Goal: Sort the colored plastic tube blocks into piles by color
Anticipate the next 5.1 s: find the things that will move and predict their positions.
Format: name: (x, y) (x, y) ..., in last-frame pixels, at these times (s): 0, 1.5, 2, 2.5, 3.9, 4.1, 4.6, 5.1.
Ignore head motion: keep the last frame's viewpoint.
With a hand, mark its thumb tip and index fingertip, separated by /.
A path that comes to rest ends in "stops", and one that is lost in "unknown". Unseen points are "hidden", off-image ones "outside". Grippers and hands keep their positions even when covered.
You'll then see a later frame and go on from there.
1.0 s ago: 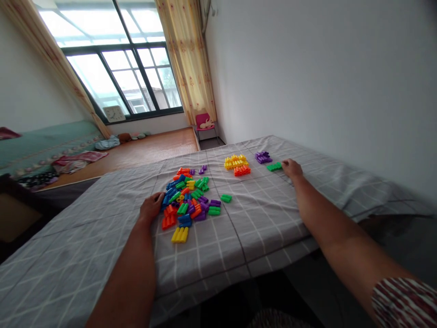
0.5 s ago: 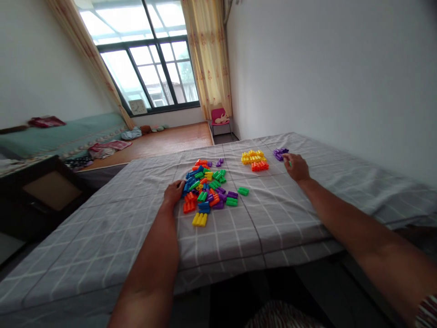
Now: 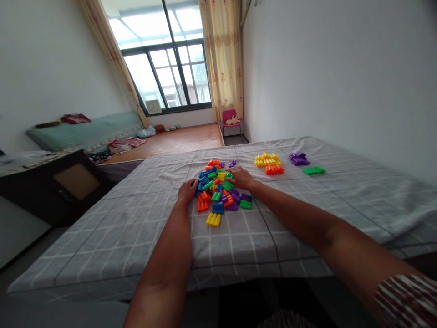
green three-tube block: (230, 177) (298, 176) (302, 173) hidden (308, 172) (308, 172) (308, 172) hidden
green two-tube block: (256, 193) (256, 193) (256, 193) (256, 193) (257, 194) (260, 192) (269, 191) (290, 177)
right hand: (227, 180)/(226, 172) (294, 177)/(296, 173) (320, 167)/(319, 160) unknown

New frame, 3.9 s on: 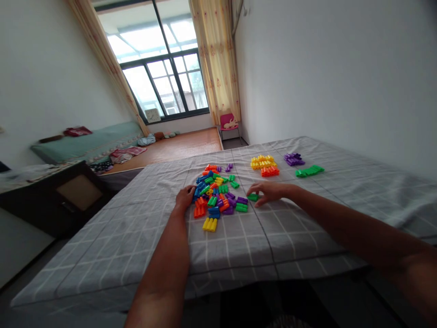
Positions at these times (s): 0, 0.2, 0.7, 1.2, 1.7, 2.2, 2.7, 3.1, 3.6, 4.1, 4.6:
green two-tube block: (253, 197) (256, 195) (264, 194) (285, 178) (290, 177) (294, 172) (294, 173) stops
right hand: (256, 206)/(249, 197) (259, 203)/(252, 196) (269, 201)/(260, 194) (286, 184)/(282, 178) (290, 181)/(287, 175) (291, 175)/(291, 168) (307, 159)/(304, 156) (290, 173)/(287, 170) (286, 167)/(286, 163) (240, 190)/(232, 190) (232, 189)/(223, 185)

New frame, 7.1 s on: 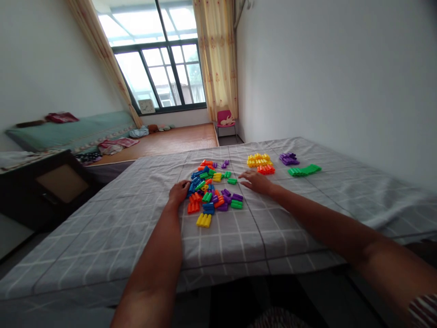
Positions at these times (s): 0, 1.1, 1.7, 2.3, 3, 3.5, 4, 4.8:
green two-tube block: (232, 181) (307, 167) hidden hidden hidden hidden hidden hidden
green two-tube block: (227, 174) (227, 174) (227, 174) (226, 176) (283, 154) (310, 166) hidden hidden
right hand: (242, 183)/(239, 178) (305, 168)/(307, 166) (301, 161)/(298, 158) (231, 180)/(222, 175) (283, 156)/(284, 154) (316, 165)/(318, 166) (304, 158)/(300, 156) (227, 178)/(224, 174)

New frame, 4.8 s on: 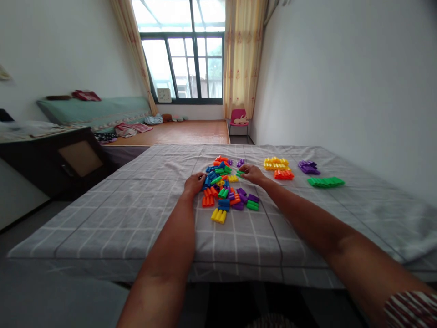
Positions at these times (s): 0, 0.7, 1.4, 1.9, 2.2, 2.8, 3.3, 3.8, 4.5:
green two-tube block: (240, 173) (350, 175) (346, 178) (344, 180) (343, 180) (339, 192) stops
green two-tube block: (227, 170) (227, 170) (227, 170) (227, 170) (227, 170) (227, 170) (227, 170) (225, 171) (260, 190)
right hand: (242, 176)/(240, 172) (354, 175)/(354, 175) (353, 179)/(352, 179) (349, 182)/(346, 179) (346, 184)/(345, 179) (342, 196)/(340, 190) (285, 185)/(282, 183) (228, 175)/(224, 171) (265, 194)/(262, 191)

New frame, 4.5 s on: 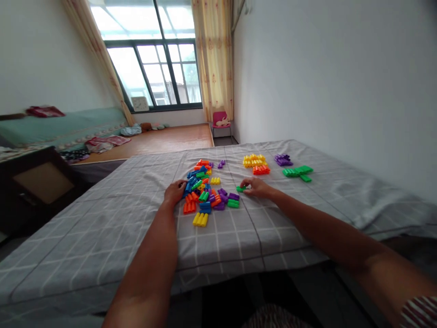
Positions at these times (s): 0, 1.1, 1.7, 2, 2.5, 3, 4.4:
green two-tube block: (240, 189) hidden (305, 174) stops
purple two-tube block: (234, 196) (234, 196) (237, 196) (254, 194) (255, 187) (287, 156) (284, 156)
right hand: (245, 192)/(242, 189) (286, 174)/(284, 171) (239, 200)/(235, 195) (252, 189)/(257, 190) (258, 190)/(252, 186) (290, 156)/(290, 156) (254, 168)/(251, 166)

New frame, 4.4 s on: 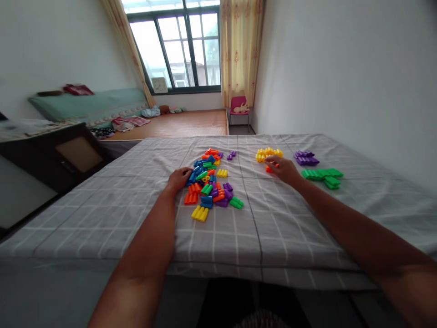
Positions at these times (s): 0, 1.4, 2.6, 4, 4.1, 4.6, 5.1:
purple tube block: (228, 188) (291, 153) (292, 160) hidden hidden hidden hidden
purple tube block: (228, 195) (228, 195) (230, 191) (299, 150) (297, 155) stops
right hand: (268, 165)/(265, 162) (292, 157)/(289, 153) (234, 190)/(228, 186) (291, 155)/(290, 151) (294, 159)/(293, 155) (293, 162)/(291, 155) (231, 180)/(226, 179)

